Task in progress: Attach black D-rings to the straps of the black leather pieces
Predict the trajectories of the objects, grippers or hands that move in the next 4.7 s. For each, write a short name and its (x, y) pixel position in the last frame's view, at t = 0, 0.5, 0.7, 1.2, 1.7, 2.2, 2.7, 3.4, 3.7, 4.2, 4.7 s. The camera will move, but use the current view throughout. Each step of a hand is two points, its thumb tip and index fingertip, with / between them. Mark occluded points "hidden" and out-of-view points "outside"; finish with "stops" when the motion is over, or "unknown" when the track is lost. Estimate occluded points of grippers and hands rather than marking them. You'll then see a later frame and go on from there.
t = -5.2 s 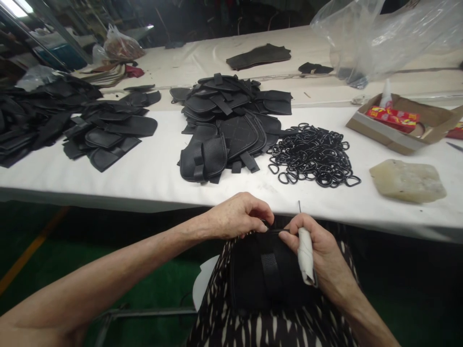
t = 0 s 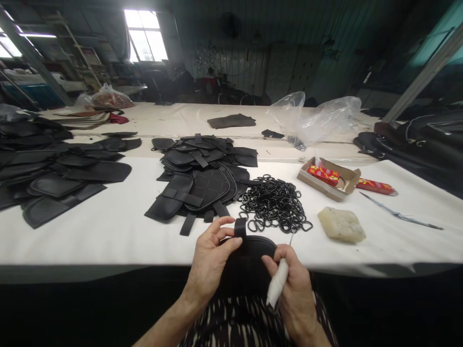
awl with white wrapped handle: (278, 280) (264, 244) (257, 241) (280, 229) (277, 229) (274, 232) (271, 231) (271, 244) (269, 246) (261, 246) (253, 258)
black leather piece with strap: (247, 267) (251, 268) (250, 269) (252, 270) (250, 271) (245, 272) (245, 272) (244, 270) (245, 270) (243, 272) (240, 276)
black D-ring: hidden hidden hidden (267, 218) (258, 228) (253, 236) (251, 239) (245, 237) (247, 238) (245, 238) hidden
left hand: (241, 236)/(235, 221) (237, 239)/(238, 215) (240, 237)/(243, 221) (247, 232)/(252, 227) (247, 239)/(254, 235) (245, 246)/(254, 246) (245, 244)/(252, 247) (244, 244)/(252, 231) (245, 243)/(252, 232) (245, 243)/(253, 236) (243, 244)/(244, 233)
right hand: (269, 256)/(276, 267) (270, 227)/(264, 231) (265, 223)/(257, 229) (270, 212)/(272, 216) (261, 221)/(267, 224) (253, 232)/(261, 231) (253, 236)/(260, 232) (250, 235)/(264, 239) (251, 232)/(264, 238) (248, 236)/(259, 239) (246, 242)/(256, 246)

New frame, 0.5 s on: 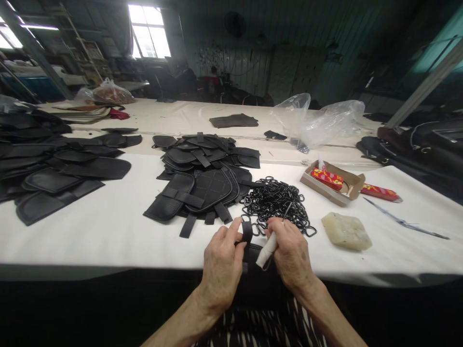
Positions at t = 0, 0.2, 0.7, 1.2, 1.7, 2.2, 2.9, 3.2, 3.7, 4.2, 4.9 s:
awl with white wrapped handle: (268, 249) (260, 246) (285, 234) (283, 234) (279, 238) (277, 236) (276, 251) (273, 253) (265, 252) (257, 264) (264, 320)
black leather piece with strap: (253, 275) (253, 276) (255, 276) (253, 279) (248, 280) (248, 279) (247, 277) (248, 277) (246, 279) (242, 283) (241, 258)
black D-ring: hidden hidden (271, 222) (262, 233) (257, 241) (256, 244) (248, 242) (251, 243) (248, 243) hidden hidden
left hand: (239, 243)/(241, 218) (243, 241)/(246, 225) (250, 236)/(254, 231) (250, 244)/(258, 240) (248, 251)/(258, 251) (248, 250)/(256, 252) (247, 249)/(255, 235) (248, 248)/(256, 236) (248, 248)/(256, 240) (246, 249)/(247, 238) (236, 250)/(251, 277)
right hand: (273, 231)/(268, 236) (269, 227)/(260, 233) (275, 217)/(276, 221) (265, 225)/(272, 229) (258, 238)/(266, 236) (257, 241)/(265, 237) (254, 240)/(269, 244) (256, 237)/(268, 244) (251, 241)/(263, 244) (249, 247)/(259, 251) (257, 280)/(261, 296)

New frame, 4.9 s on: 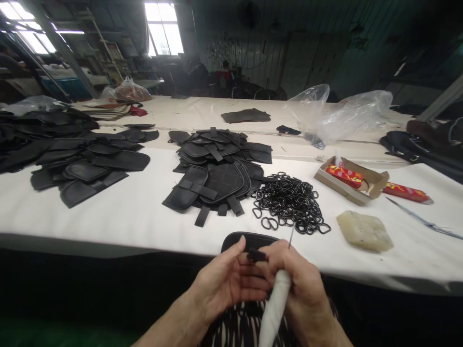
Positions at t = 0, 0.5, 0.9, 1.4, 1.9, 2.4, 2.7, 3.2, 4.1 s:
awl with white wrapped handle: (276, 304) (275, 321) (268, 303) (269, 296) (265, 294) (263, 297) (295, 291) (283, 278) (299, 264)
black leather piece with strap: (253, 247) (255, 253) (256, 254) (256, 255) (256, 255) (256, 255) (257, 258) (257, 253) (261, 245)
black D-ring: hidden hidden hidden hidden hidden hidden (254, 284) (254, 283) (259, 274)
left hand: (248, 239)/(262, 265) (260, 251)/(262, 262) (259, 257)/(263, 269) (265, 263)/(268, 279) (262, 262)/(266, 277) (262, 258)/(263, 276) (259, 255)/(265, 265) (257, 256)/(261, 261) (260, 249)/(265, 253)
right hand: (268, 268)/(273, 282) (265, 285)/(270, 302) (263, 273)/(270, 289) (266, 269)/(269, 287) (268, 269)/(271, 288) (267, 271)/(274, 291) (289, 266)/(294, 275) (284, 251)/(285, 259) (288, 239)/(297, 250)

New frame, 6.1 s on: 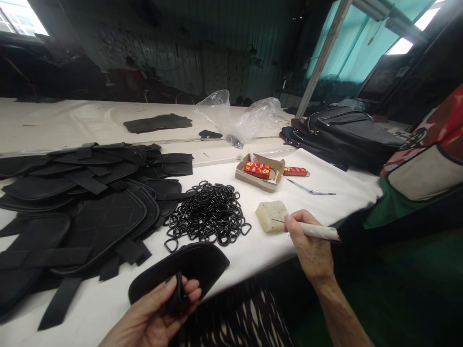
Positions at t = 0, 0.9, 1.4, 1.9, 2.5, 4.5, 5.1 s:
awl with white wrapped handle: (315, 230) (263, 285) (247, 288) (236, 297) (242, 341) hidden hidden
black leather piece with strap: (179, 274) (179, 282) (175, 281) (174, 280) (177, 282) outside hidden
black leather piece with strap: (29, 262) (29, 262) (29, 262) (29, 262) (29, 262) (29, 262) (19, 281)
left hand: (180, 289)/(182, 282) (177, 291)/(188, 291) (174, 293)/(186, 291) (172, 293)/(182, 291) (175, 287)/(179, 296) outside (26, 294)/(46, 271)
right hand: (288, 216)/(292, 230) (223, 274)/(224, 292) (207, 279)/(208, 296) (195, 287)/(200, 304) (203, 326)/(209, 340) unknown

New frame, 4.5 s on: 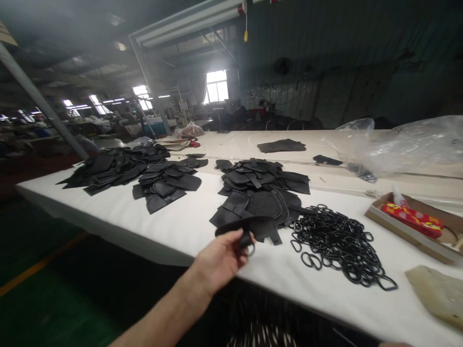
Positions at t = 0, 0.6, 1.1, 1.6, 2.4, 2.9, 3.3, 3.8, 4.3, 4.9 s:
awl with white wrapped handle: hidden hidden outside (327, 285) (361, 284) (347, 274) (357, 273) (341, 280) (332, 292) (339, 281)
black leather piece with strap: (230, 208) (228, 211) (225, 208) (270, 287) (287, 300) (285, 290) (287, 291) (289, 297) (292, 297) (302, 293)
black D-ring: hidden hidden hidden hidden (326, 255) (318, 260) (319, 270) (311, 274) (304, 266) hidden
left hand: (242, 231)/(248, 232) (244, 218)/(250, 212) (241, 215)/(242, 215) (292, 249)/(280, 250) (299, 264)/(305, 265) (303, 268)/(312, 274) (300, 272)/(309, 277) (300, 270)/(306, 276) (299, 263)/(304, 259) (300, 269)/(296, 262)

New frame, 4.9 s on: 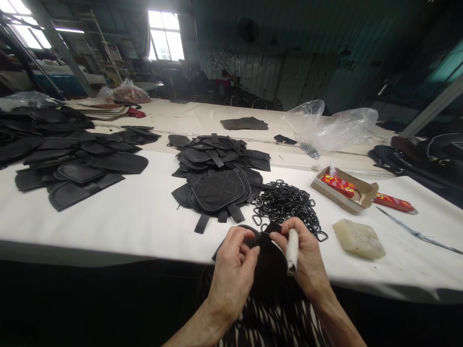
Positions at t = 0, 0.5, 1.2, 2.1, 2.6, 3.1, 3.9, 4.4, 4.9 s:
awl with white wrapped handle: (292, 250) (260, 300) (265, 338) (264, 289) (265, 289) (263, 289) (290, 279) (295, 289) (295, 286)
black leather piece with strap: (260, 265) (250, 251) (251, 275) (250, 250) (249, 252) (248, 255) (253, 263) (257, 270) (256, 269)
left hand: (260, 247)/(257, 241) (255, 247)/(260, 260) (252, 277)/(258, 282) (252, 256)/(257, 261) (250, 264)/(247, 260) (255, 261)/(258, 270) (254, 265)/(261, 274) (257, 272)/(258, 281) (256, 266)/(258, 280)
right hand: (274, 233)/(285, 237) (257, 296)/(249, 310) (261, 314)/(251, 340) (257, 264)/(258, 274) (258, 265)/(260, 273) (257, 266)/(260, 274) (276, 253)/(284, 263) (280, 260)/(288, 272) (278, 259)/(287, 269)

